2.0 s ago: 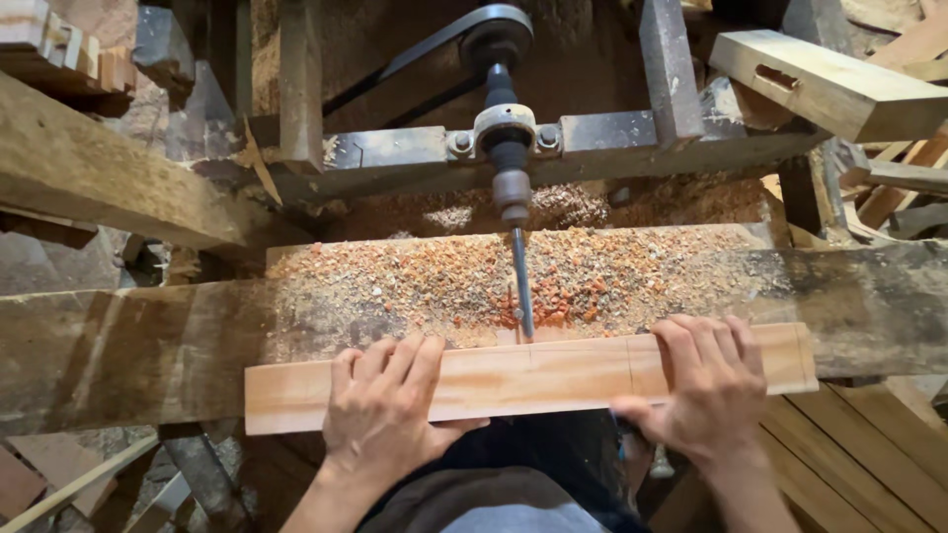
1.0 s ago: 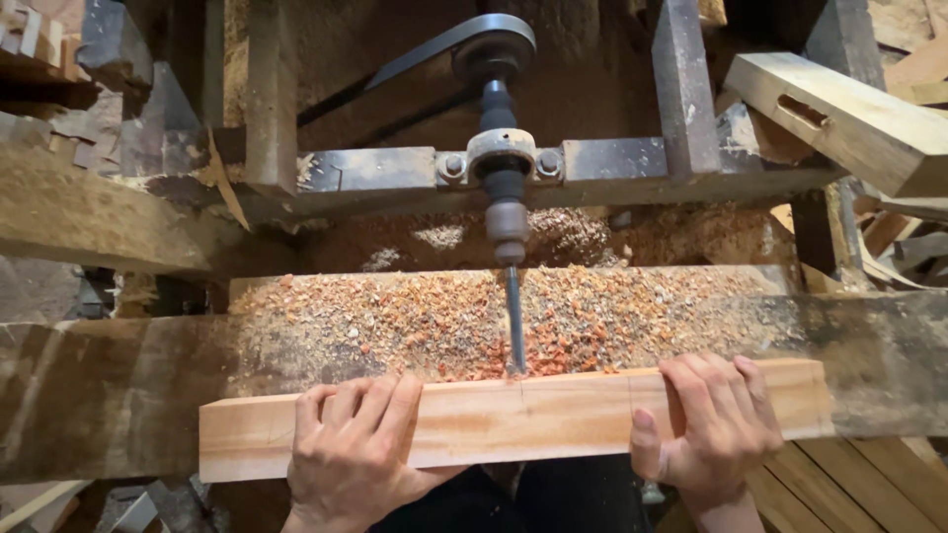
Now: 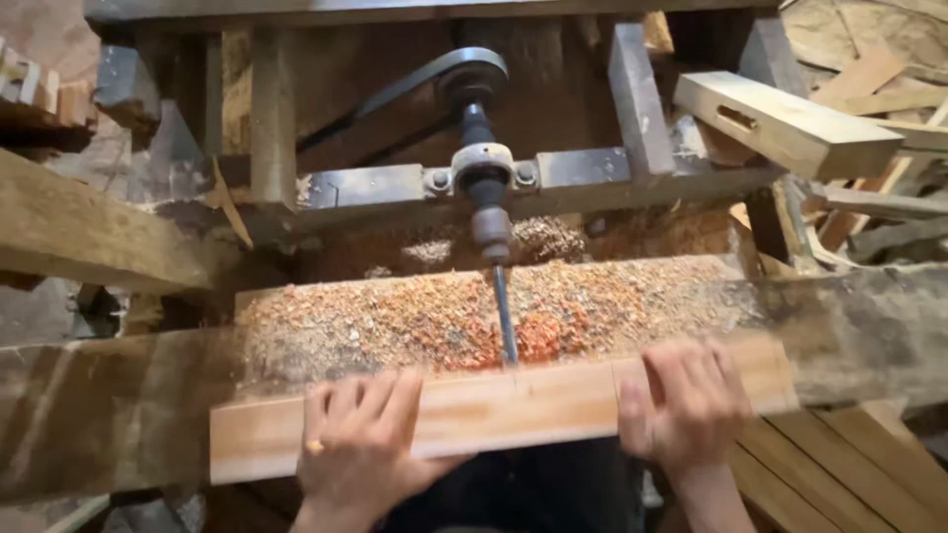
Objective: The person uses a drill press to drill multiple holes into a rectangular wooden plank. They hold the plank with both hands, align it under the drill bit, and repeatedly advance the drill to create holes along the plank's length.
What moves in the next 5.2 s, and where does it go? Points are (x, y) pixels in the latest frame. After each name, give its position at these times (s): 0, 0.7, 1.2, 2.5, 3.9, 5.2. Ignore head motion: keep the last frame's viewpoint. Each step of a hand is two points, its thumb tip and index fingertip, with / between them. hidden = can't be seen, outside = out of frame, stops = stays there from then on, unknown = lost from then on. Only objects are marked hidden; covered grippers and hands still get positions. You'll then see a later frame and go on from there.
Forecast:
long pale rectangular wooden plank: (507, 407) (494, 434) (495, 439) (496, 419) (494, 399) (488, 429)
left hand: (483, 451)/(412, 375) (435, 431)/(405, 404) (436, 457)/(407, 422) (466, 448)/(400, 390) (464, 431)/(408, 377) (447, 457)/(397, 399)
right hand: (630, 379)/(644, 356) (620, 409)/(647, 383) (628, 425)/(655, 399) (628, 388)/(640, 360) (624, 359)/(635, 338) (627, 392)/(643, 372)

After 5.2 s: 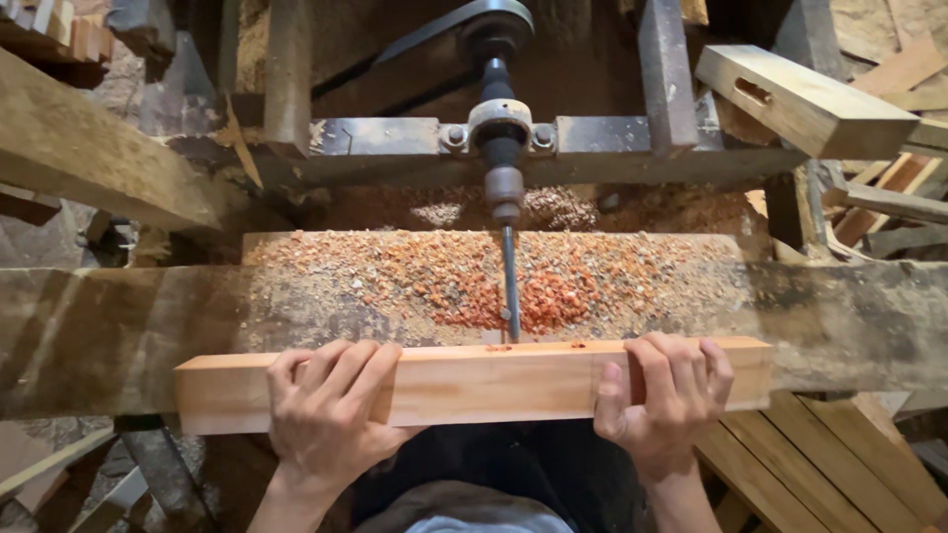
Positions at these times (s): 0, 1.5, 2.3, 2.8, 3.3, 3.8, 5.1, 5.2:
long pale rectangular wooden plank: (477, 383) (478, 362) (473, 368) (472, 392) (470, 390) (468, 382) (468, 371) (468, 369)
left hand: (434, 407)/(391, 346) (442, 390)/(388, 322) (454, 390)/(395, 324) (419, 394)/(388, 368) (424, 402)/(389, 363) (437, 412)/(387, 349) (442, 401)/(383, 335) (445, 400)/(384, 333)
right hand: (616, 361)/(633, 344) (617, 346)/(624, 320) (613, 327)/(624, 309) (621, 389)/(641, 368) (616, 373)/(636, 358) (607, 348)/(617, 331) (616, 354)/(624, 322) (616, 352)/(624, 320)

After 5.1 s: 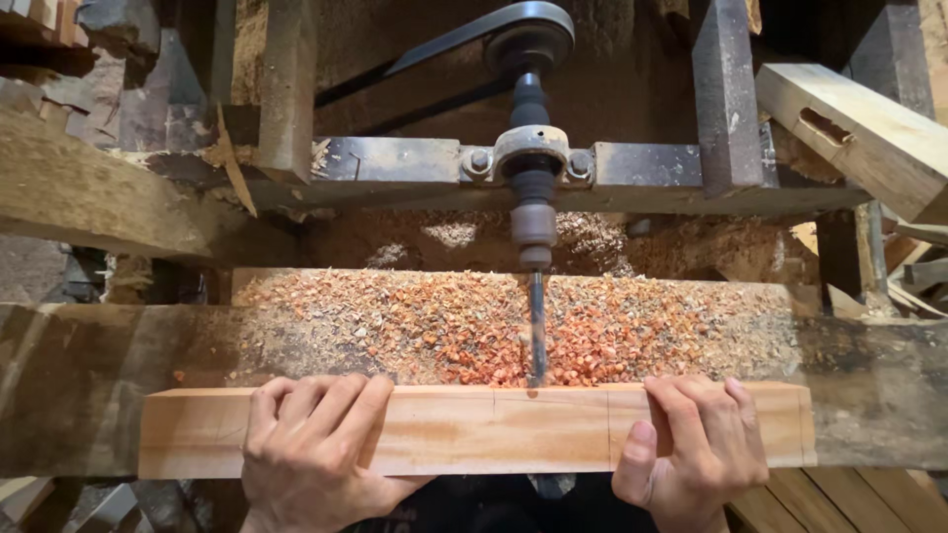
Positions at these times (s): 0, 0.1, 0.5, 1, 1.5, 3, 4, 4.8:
long pale rectangular wooden plank: (477, 429) (477, 427) (480, 422) (484, 418) (478, 478) (470, 446) (471, 432) (469, 420)
left hand: (446, 463)/(380, 383) (449, 462)/(382, 382) (441, 451)/(388, 380) (462, 456)/(386, 386) (411, 470)/(391, 450) (437, 473)/(377, 403) (432, 456)/(373, 387) (435, 470)/(374, 391)
right hand: (648, 418)/(656, 379) (648, 417)/(656, 377) (643, 401)/(654, 376) (642, 394)/(653, 380) (653, 491)/(686, 468) (638, 425)/(644, 392) (631, 406)/(644, 375) (629, 404)/(642, 396)

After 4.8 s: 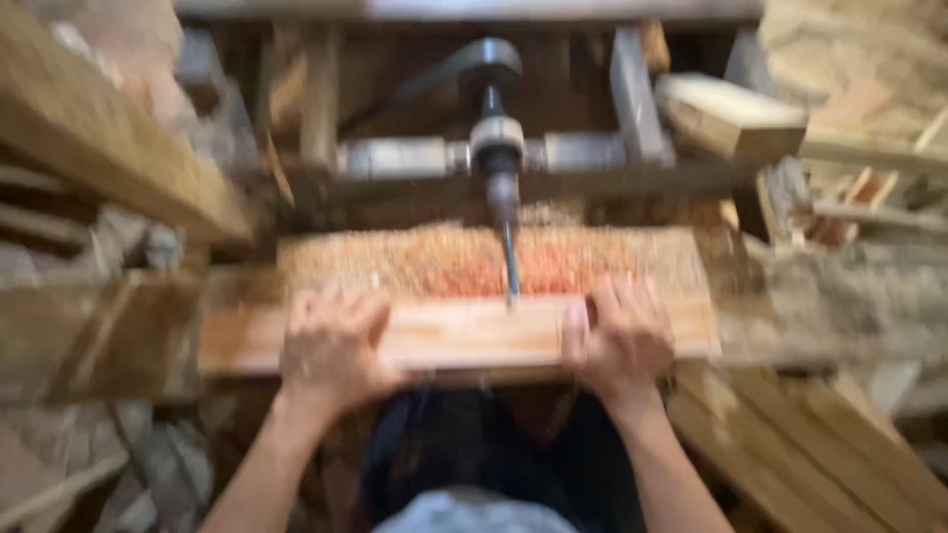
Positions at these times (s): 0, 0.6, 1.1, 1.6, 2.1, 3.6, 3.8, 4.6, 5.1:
long pale rectangular wooden plank: (459, 333) (469, 368) (497, 351) (501, 350) (495, 332) (431, 373) (436, 362) (441, 348) (444, 342)
left hand: (435, 378)/(385, 318) (417, 371)/(398, 345) (455, 372)/(421, 300) (462, 367)/(424, 298) (469, 359)/(413, 307) (387, 384)/(360, 352) (408, 384)/(363, 333) (417, 380)/(369, 322) (421, 374)/(367, 317)
right hand: (578, 309)/(589, 305) (594, 376)/(628, 361) (596, 354)/(616, 351) (603, 346)/(616, 339) (601, 331)/(612, 328) (565, 362)/(578, 345) (561, 335)/(574, 325) (560, 324)/(573, 308) (564, 325)/(577, 308)

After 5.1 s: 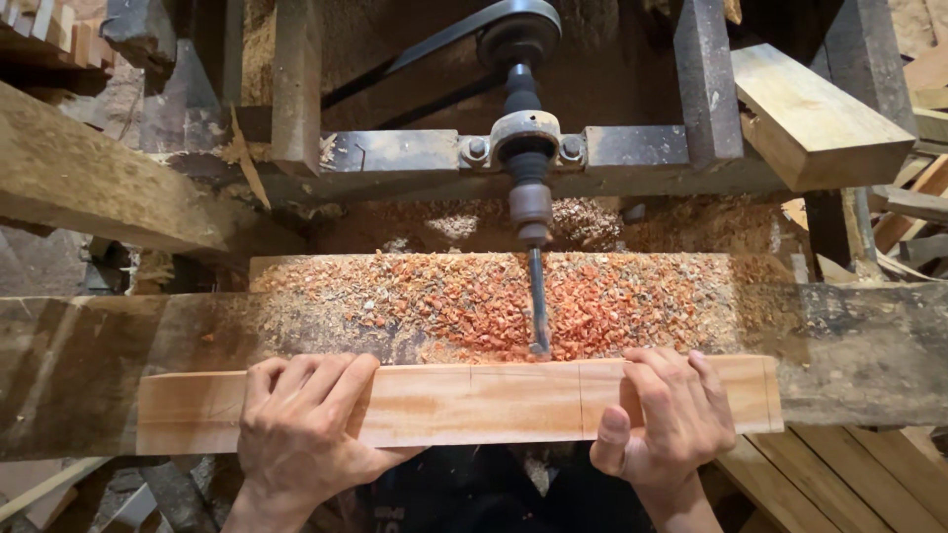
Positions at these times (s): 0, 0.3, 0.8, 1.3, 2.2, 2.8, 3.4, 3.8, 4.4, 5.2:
long pale rectangular wooden plank: (461, 404) (462, 401) (462, 393) (459, 401) (443, 437) (440, 423) (443, 417) (444, 416) (444, 411) (443, 398)
left hand: (432, 435)/(368, 365) (431, 432)/(368, 363) (424, 425)/(367, 355) (447, 437)/(369, 369) (390, 430)/(361, 409) (421, 454)/(357, 387) (420, 447)/(360, 374) (418, 447)/(360, 375) (416, 440)/(358, 368) (414, 427)/(360, 353)
right hand: (615, 399)/(628, 365) (616, 396)/(628, 364) (617, 390)/(629, 359) (603, 357)/(625, 339) (607, 433)/(639, 409) (595, 386)/(616, 372) (601, 384)/(615, 364) (600, 387)/(616, 362) (604, 401)/(623, 353) (600, 403)/(619, 361)

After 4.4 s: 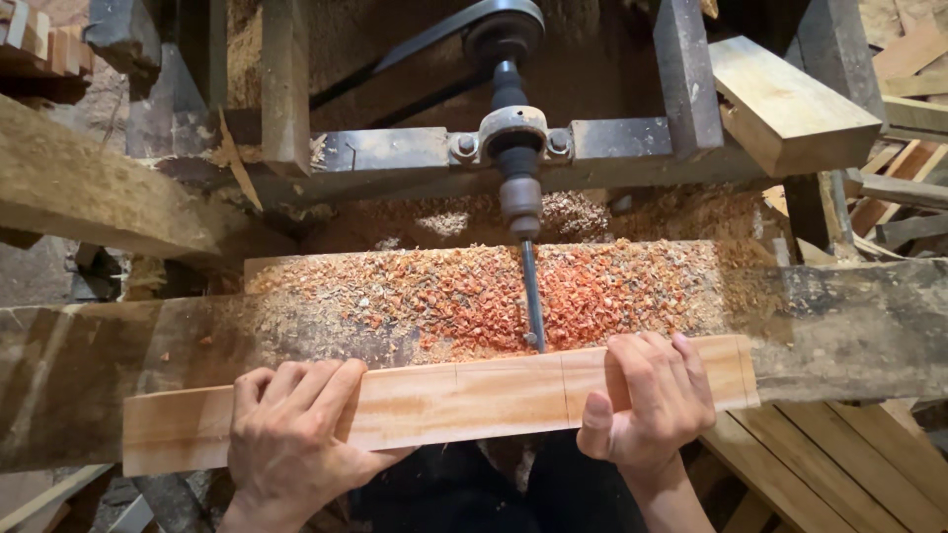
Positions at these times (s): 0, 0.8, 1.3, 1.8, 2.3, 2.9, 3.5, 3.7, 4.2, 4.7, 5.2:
long pale rectangular wooden plank: (443, 403) (442, 391) (437, 385) (462, 388) (433, 378) (432, 419) (437, 399) (428, 374) (434, 401) (445, 407) (446, 363)
left hand: (416, 434)/(355, 365) (413, 420)/(357, 350) (411, 419)/(349, 353) (424, 421)/(358, 360) (427, 424)/(354, 358) (391, 419)/(353, 393) (419, 436)/(355, 372) (413, 415)/(344, 345) (413, 432)/(352, 369) (420, 426)/(364, 374) (425, 402)/(370, 328)
right hand: (598, 384)/(614, 338) (594, 386)/(611, 346) (586, 367)/(608, 338) (578, 323)/(590, 319) (591, 332)/(610, 329) (614, 417)/(638, 390) (603, 361)/(625, 349) (590, 341)/(612, 338) (608, 371)/(628, 361) (610, 384)/(635, 361) (615, 348)/(628, 345)

